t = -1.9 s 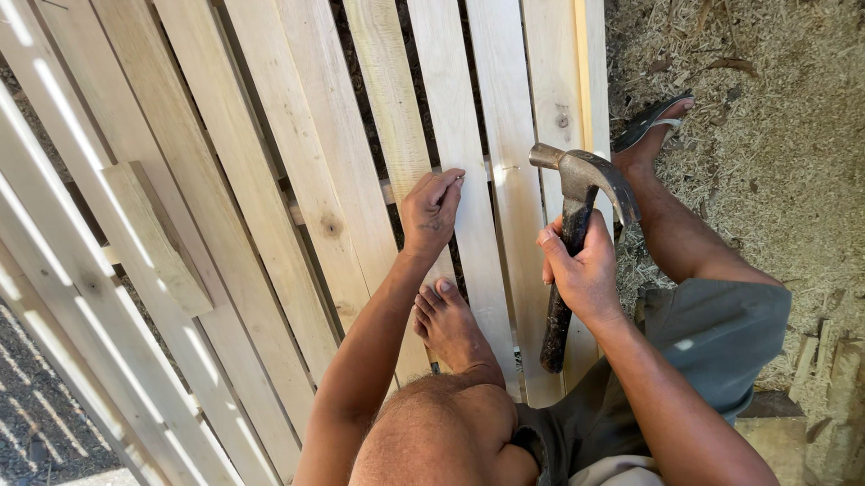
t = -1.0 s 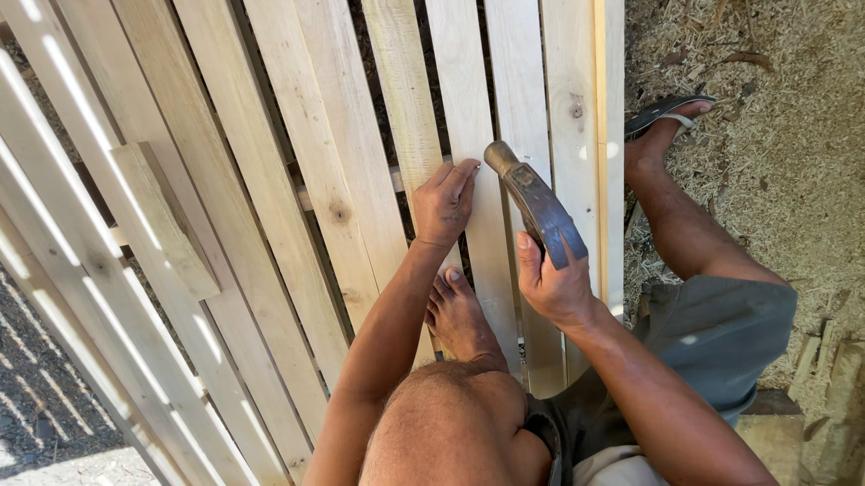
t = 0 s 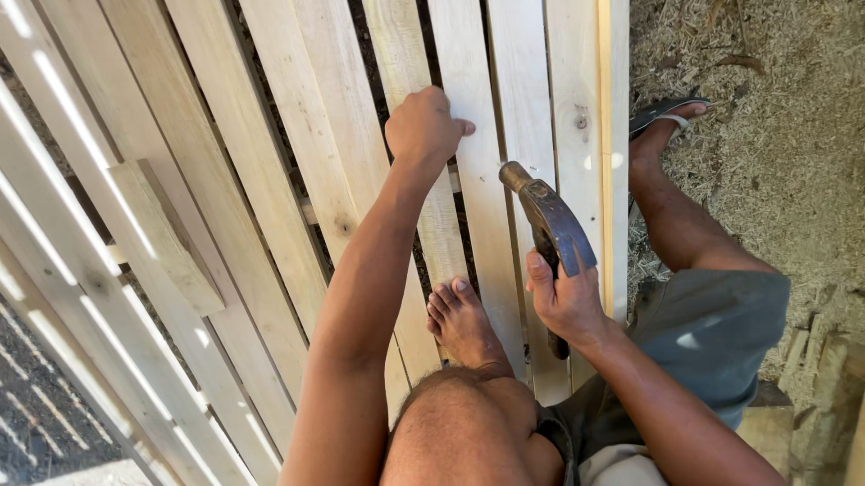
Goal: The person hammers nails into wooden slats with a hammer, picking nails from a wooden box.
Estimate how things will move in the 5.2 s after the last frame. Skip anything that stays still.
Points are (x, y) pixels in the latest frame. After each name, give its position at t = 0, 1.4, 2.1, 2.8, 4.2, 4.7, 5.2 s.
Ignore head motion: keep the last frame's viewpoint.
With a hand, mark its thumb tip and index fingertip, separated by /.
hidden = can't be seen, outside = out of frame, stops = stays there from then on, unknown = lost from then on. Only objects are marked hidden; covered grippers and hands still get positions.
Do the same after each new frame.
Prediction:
claw hammer with black handle: (549, 240) (499, 244) (542, 269) (567, 267) (516, 250) (522, 250) (505, 273)
handful of small nails: hidden (448, 251) (488, 308) hidden hidden hidden (455, 285)
left hand: (478, 129)/(447, 129) (406, 216)/(453, 200) (479, 293)/(497, 269) (456, 218)/(455, 209) (462, 220)/(462, 211) (461, 216)/(459, 208) (409, 278)/(443, 245)
right hand: (532, 259)/(538, 242) (460, 258)/(474, 242) (515, 278)/(529, 272) (540, 270)/(548, 262) (495, 260)/(515, 251) (503, 259)/(519, 241) (481, 304)/(486, 285)

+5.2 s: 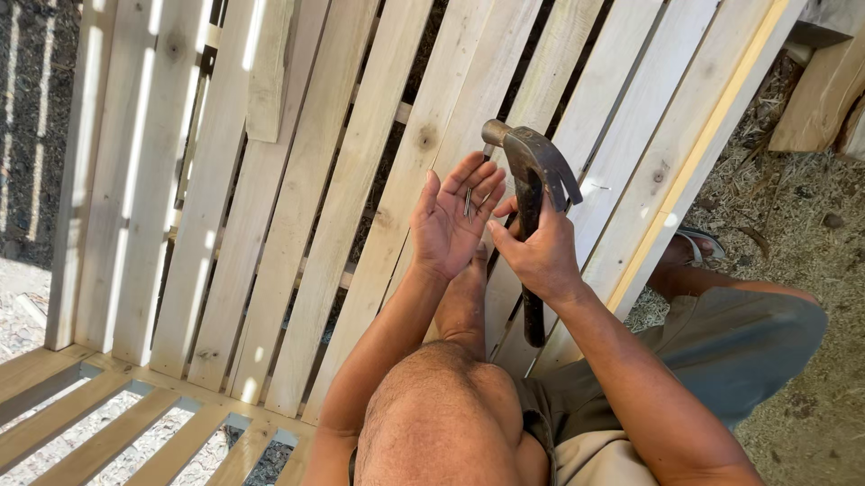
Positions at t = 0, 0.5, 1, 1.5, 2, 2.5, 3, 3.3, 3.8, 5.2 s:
claw hammer with black handle: (531, 203) (504, 214) (514, 213) (528, 208) (538, 208) (516, 183) (497, 178) (503, 190) (519, 200) (506, 192)
handful of small nails: (469, 203) (467, 216) (468, 228) hidden hidden hidden hidden hidden hidden hidden
left hand: (428, 174)/(477, 159) (397, 189)/(479, 160) (448, 193)/(475, 196) (483, 199)/(488, 197) (444, 144)/(444, 138) (447, 145)/(450, 139) (446, 146)/(448, 140) (447, 149)/(448, 145) (430, 149)/(436, 142) (405, 131)/(406, 125)
right hand: (491, 225)/(506, 209) (465, 235)/(486, 202) (488, 223)/(503, 197) (500, 203)/(519, 205) (510, 201)/(525, 202) (498, 193)/(499, 191) (482, 199)/(484, 175) (485, 195)/(496, 174) (501, 206)/(510, 186) (477, 195)/(494, 185)

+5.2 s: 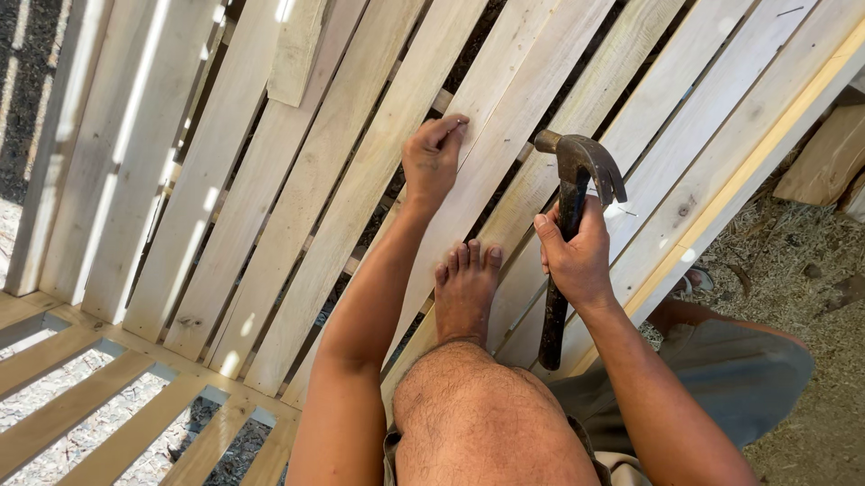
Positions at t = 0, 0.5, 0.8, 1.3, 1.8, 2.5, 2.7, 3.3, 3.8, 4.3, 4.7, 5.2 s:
claw hammer with black handle: (569, 223) (562, 186) (558, 155) (529, 157) (543, 142) (494, 159) (502, 156) (520, 173) (533, 166) (512, 137) (478, 121) (476, 116)
left hand: (464, 129)/(466, 123) (474, 109)/(479, 100) (478, 104)/(483, 95) (483, 101)/(485, 86) (475, 105)/(477, 93) (404, 142)/(459, 114) (404, 144)/(442, 128) (473, 185)/(472, 177) (426, 71)/(429, 66) stops
right hand: (539, 218)/(557, 213) (538, 182)/(543, 172) (538, 166)/(534, 164) (510, 159)/(528, 153) (520, 147)/(528, 137) (451, 178)/(468, 151) (463, 169)/(483, 154) (486, 175)/(500, 169) (504, 166)/(517, 166) (492, 141)/(495, 136) (451, 116)/(469, 111) (455, 116)/(466, 108)

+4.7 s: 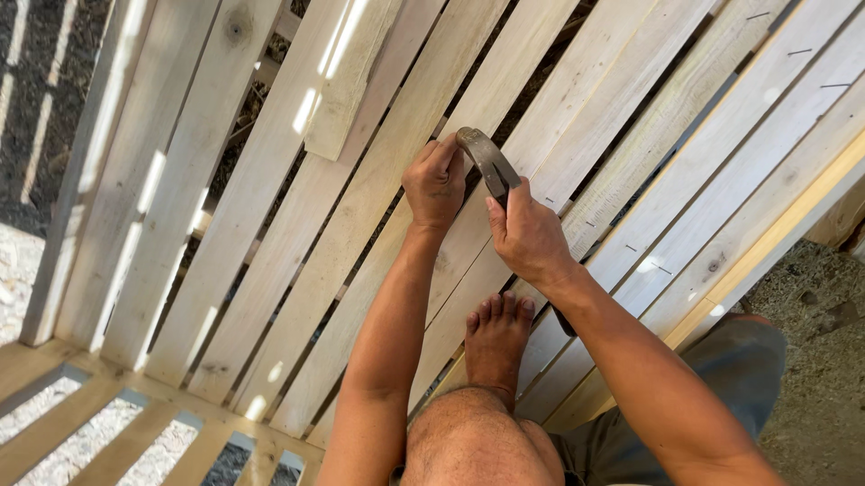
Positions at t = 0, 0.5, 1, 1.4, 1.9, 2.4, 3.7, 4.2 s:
claw hammer with black handle: (511, 205) (508, 198) (522, 192) (586, 249) (767, 221) (747, 215) (719, 214) (714, 220)
left hand: (458, 148)/(458, 141) (453, 145)/(456, 140) (452, 146)/(451, 141) (430, 258)/(446, 242) (474, 244)/(497, 216) (697, 36)/(739, 25) outside outside
right hand: (484, 201)/(501, 193) (488, 199)/(498, 188) (503, 206)/(512, 187) (561, 256)/(564, 246) (726, 205)/(758, 193) (683, 204)/(721, 186) (667, 209)/(694, 190) (659, 208)/(689, 188)

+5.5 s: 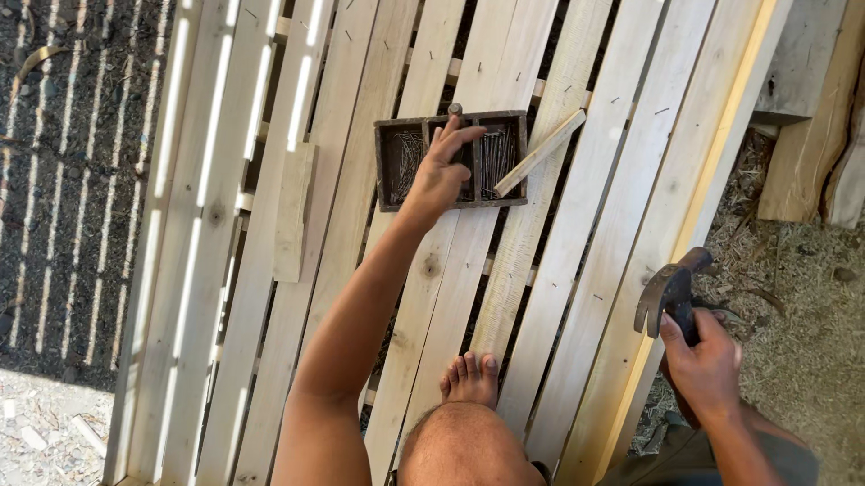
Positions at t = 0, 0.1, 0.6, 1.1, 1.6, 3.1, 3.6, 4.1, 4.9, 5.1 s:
claw hammer with black handle: (680, 321) (685, 336) (666, 351) (646, 357) (603, 375) (425, 359) (445, 357) (439, 376) (447, 361) (459, 345)
short pale wood block: (293, 212) (293, 212) (293, 212) (293, 212) (293, 212) (293, 212) (314, 238) (305, 263) (348, 401) (348, 401)
thin wooden stick: (541, 153) (541, 153) (524, 153) (485, 155) (458, 175) stops
single steel nail: hidden hidden hidden hidden hidden (400, 372) (416, 367) (410, 380) (418, 388) (436, 369)
left hand: (462, 177)/(481, 129) (460, 166)/(478, 117) (517, 178)/(496, 183) (454, 176)/(442, 193) (400, 161)/(403, 165) (395, 368)/(395, 372) (317, 296)/(317, 297) (320, 303)/(316, 299) (404, 402)/(405, 389) (429, 373)/(430, 362)
right hand: (662, 318)/(678, 324) (669, 336)/(675, 339) (649, 356)/(651, 366) (636, 368)/(634, 364) (593, 385)/(589, 383) (407, 377)/(411, 368) (423, 371)/(432, 373) (419, 387)/(423, 386) (427, 382)/(434, 378) (435, 363)/(447, 369)

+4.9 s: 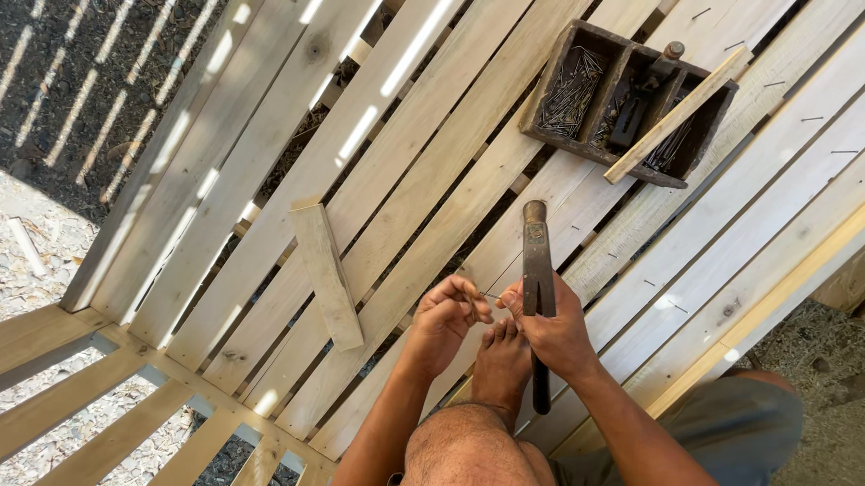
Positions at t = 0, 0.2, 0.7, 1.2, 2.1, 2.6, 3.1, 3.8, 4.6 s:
claw hammer with black handle: (538, 288) (561, 279) (572, 257) (563, 236) (526, 169) (545, 156) (555, 231) (532, 206) (477, 121)
single steel nail: (491, 297) (517, 289) (473, 143) (479, 106) hidden hidden hidden hidden hidden
left hand: (467, 303)/(474, 291) (506, 289)/(508, 279) (478, 148)/(480, 145) (477, 106)/(479, 103) (480, 111)/(483, 104) (463, 119)/(465, 112) (417, 133)/(411, 127) (426, 82)/(429, 77) (433, 76)/(431, 70)
right hand: (505, 296)/(512, 296) (524, 284)/(532, 294) (546, 250)/(539, 234) (547, 234)/(542, 219) (511, 169)/(524, 154) (528, 175)/(542, 151) (539, 248)/(538, 244) (515, 220)/(514, 218) (463, 128)/(474, 103)

